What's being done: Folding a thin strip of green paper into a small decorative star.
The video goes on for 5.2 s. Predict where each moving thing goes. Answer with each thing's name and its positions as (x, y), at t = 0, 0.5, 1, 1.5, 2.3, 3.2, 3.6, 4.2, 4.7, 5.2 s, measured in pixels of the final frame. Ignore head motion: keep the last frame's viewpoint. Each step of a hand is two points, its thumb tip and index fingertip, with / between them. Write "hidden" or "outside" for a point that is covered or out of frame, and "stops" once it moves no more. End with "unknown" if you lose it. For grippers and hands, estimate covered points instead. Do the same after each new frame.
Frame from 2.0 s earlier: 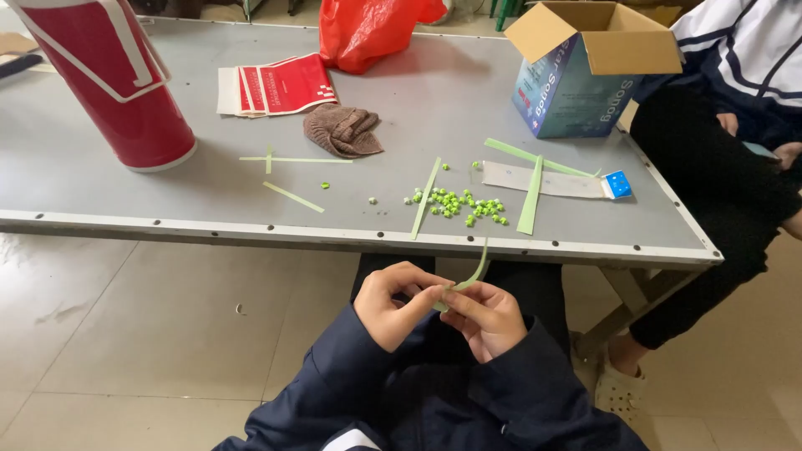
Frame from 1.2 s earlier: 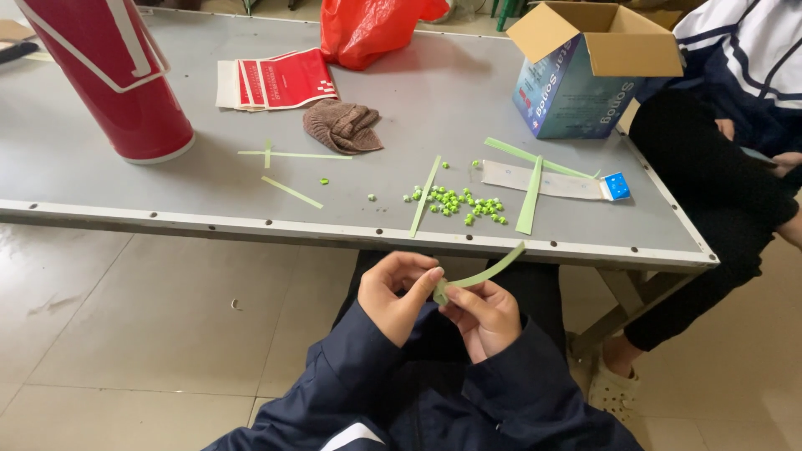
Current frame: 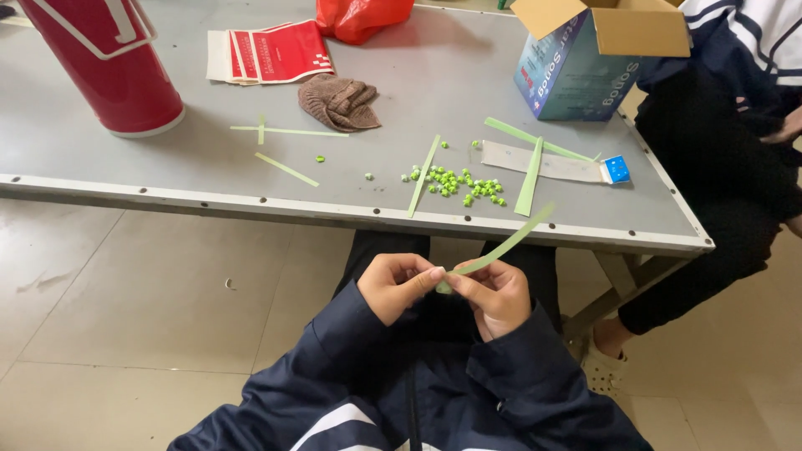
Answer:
light green paper strip: (469, 268) (467, 269) (465, 269) (450, 270) (448, 269) (454, 277) (465, 278) (464, 276) (470, 285) (457, 279)
left hand: (444, 272)/(440, 281) (444, 274)/(441, 281) (445, 286)/(438, 290) (445, 289)/(440, 292) (445, 273)/(444, 279) (449, 274)/(449, 281) (457, 285)/(453, 284) (454, 286)/(452, 289) (459, 296)/(456, 296) (453, 290)/(451, 289)
right hand: (444, 278)/(453, 272) (446, 279)/(453, 274) (444, 280)/(452, 277) (456, 273)/(460, 268) (460, 288)/(461, 283) (463, 295)/(465, 297) (468, 294)/(471, 298) (485, 280)/(464, 286) (465, 285)/(471, 299) (467, 286)/(464, 278)

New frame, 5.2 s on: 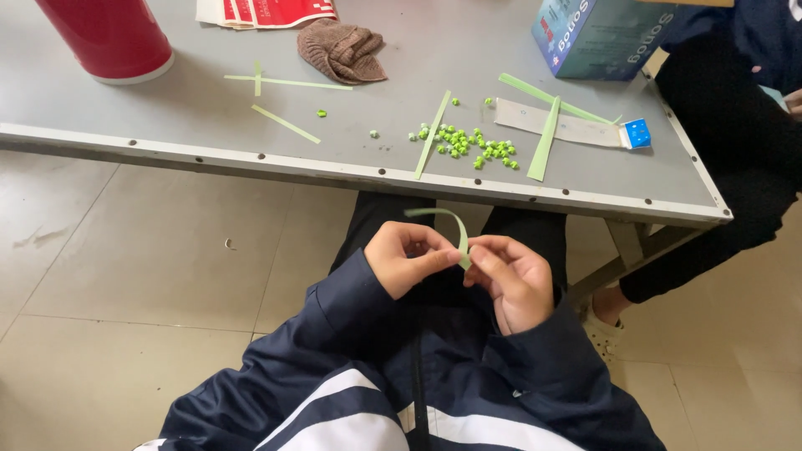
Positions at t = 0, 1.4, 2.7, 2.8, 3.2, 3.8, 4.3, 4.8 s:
light green paper strip: (464, 244) (452, 242) (446, 239) (445, 237) (448, 241) (449, 242) (448, 241) (458, 248)
left hand: (459, 255)/(457, 254) (454, 264)/(456, 241) (447, 246)/(450, 253) (447, 245)/(448, 254) (450, 253)/(452, 259) (452, 258)/(452, 263) (449, 255)/(447, 257) (465, 264)/(461, 261)
right hand: (473, 252)/(471, 243) (461, 260)/(463, 249) (458, 267)/(453, 260) (457, 267)/(452, 260) (456, 265)/(452, 259) (457, 265)/(455, 259) (457, 269)/(459, 254) (462, 272)/(465, 255)

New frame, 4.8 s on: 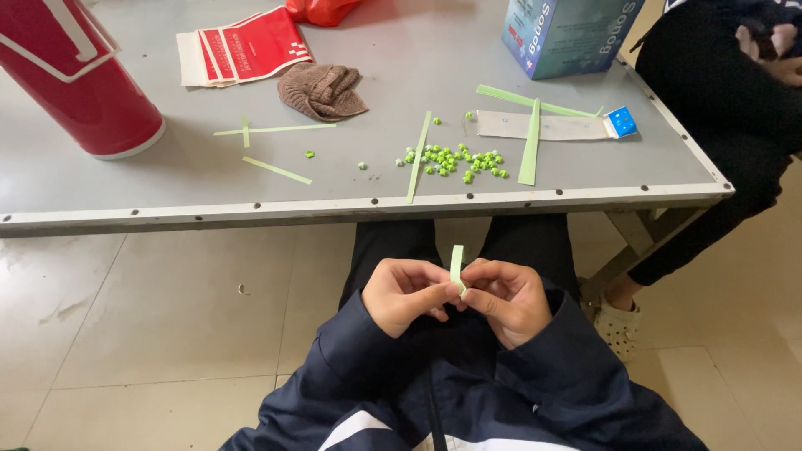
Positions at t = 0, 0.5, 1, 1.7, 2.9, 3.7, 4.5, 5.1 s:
light green paper strip: (456, 272) (454, 270) (470, 315) (466, 279) (463, 275) (438, 271) (436, 285) (443, 267)
left hand: (464, 288)/(460, 285) (467, 297)/(459, 278) (448, 283)/(452, 270) (458, 308)/(450, 279) (453, 305)/(445, 286) (451, 298)/(441, 282) (443, 275)/(444, 273) (451, 298)/(446, 272)
right hand: (464, 294)/(465, 276) (465, 282)/(464, 273) (477, 278)/(452, 301) (455, 285)/(452, 287) (464, 278)/(460, 276) (461, 293)/(460, 281) (453, 295)/(455, 283) (455, 292)/(457, 281)

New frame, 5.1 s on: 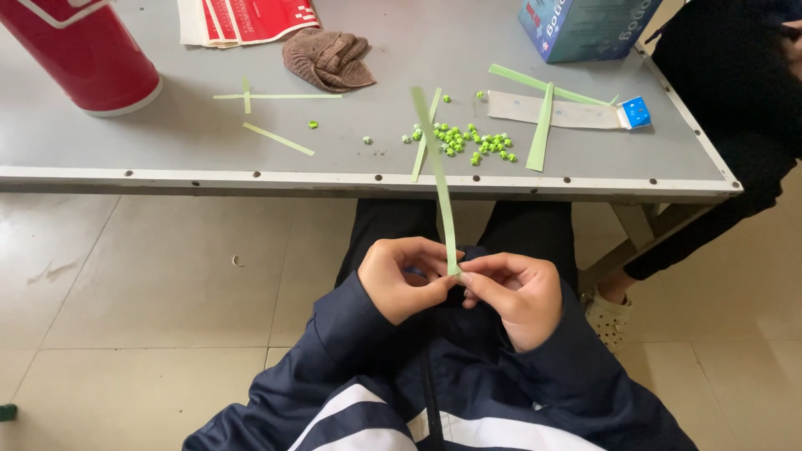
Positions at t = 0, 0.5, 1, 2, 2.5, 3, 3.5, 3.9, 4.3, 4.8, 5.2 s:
light green paper strip: (451, 251) (454, 253) (449, 250) (450, 255) (449, 253) (450, 254) (458, 256) (458, 257) (461, 299) (481, 294) (463, 259)
left hand: (458, 283)/(454, 257) (453, 278)/(453, 257) (451, 261)/(452, 261) (452, 262)/(451, 262) (455, 267)/(452, 267) (455, 265)/(454, 266) (455, 270)/(460, 264) (460, 278)/(456, 271) (452, 266)/(457, 256) (454, 263)/(465, 246) (457, 253)/(460, 245)
right hand: (461, 277)/(464, 266) (462, 279)/(464, 267) (458, 282)/(459, 271) (458, 280)/(460, 268) (458, 278)/(459, 266) (457, 278)/(463, 257) (463, 274)/(467, 262) (482, 266)/(466, 262) (457, 271)/(460, 272) (464, 267)/(471, 262) (463, 265)/(469, 257)

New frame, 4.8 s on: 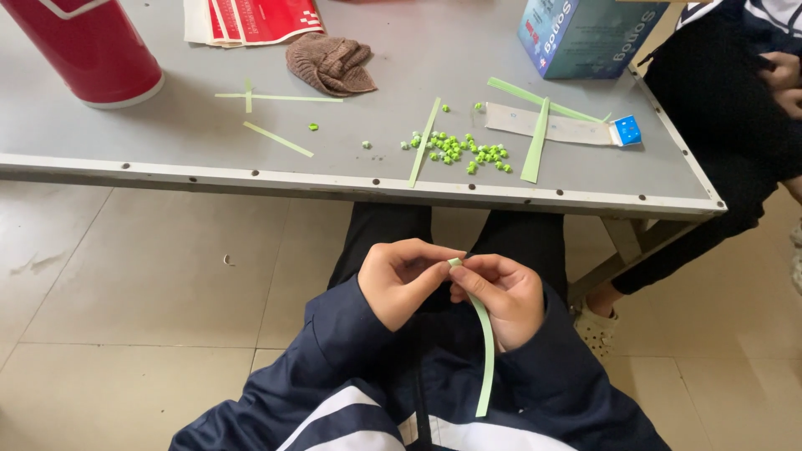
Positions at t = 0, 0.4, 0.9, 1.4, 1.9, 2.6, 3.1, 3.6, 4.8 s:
light green paper strip: (474, 298) (458, 263) (450, 277) (456, 272) (450, 265) (457, 267) (453, 268) (452, 279) (453, 271)
left hand: (449, 266)/(461, 249) (452, 256)/(455, 248) (451, 268)/(455, 270) (454, 270)/(453, 270) (450, 249)/(449, 253) (462, 267)/(464, 255) (450, 261)/(452, 253) (455, 272)/(462, 265) (454, 261)/(462, 259)

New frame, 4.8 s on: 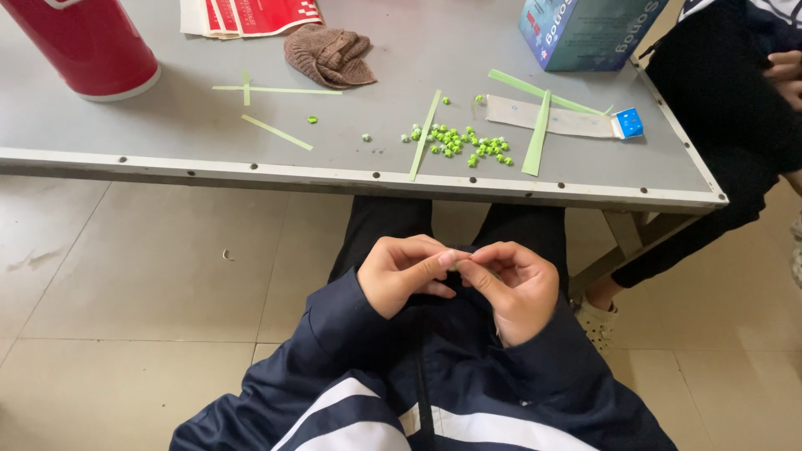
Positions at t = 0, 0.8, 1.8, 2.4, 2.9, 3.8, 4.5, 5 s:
left hand: (455, 256)/(462, 254) (457, 259)/(460, 249) (451, 246)/(454, 245) (461, 259)/(467, 249) (453, 255)/(455, 244) (457, 252)/(463, 242) (470, 268)/(475, 255) (453, 257)/(454, 244)

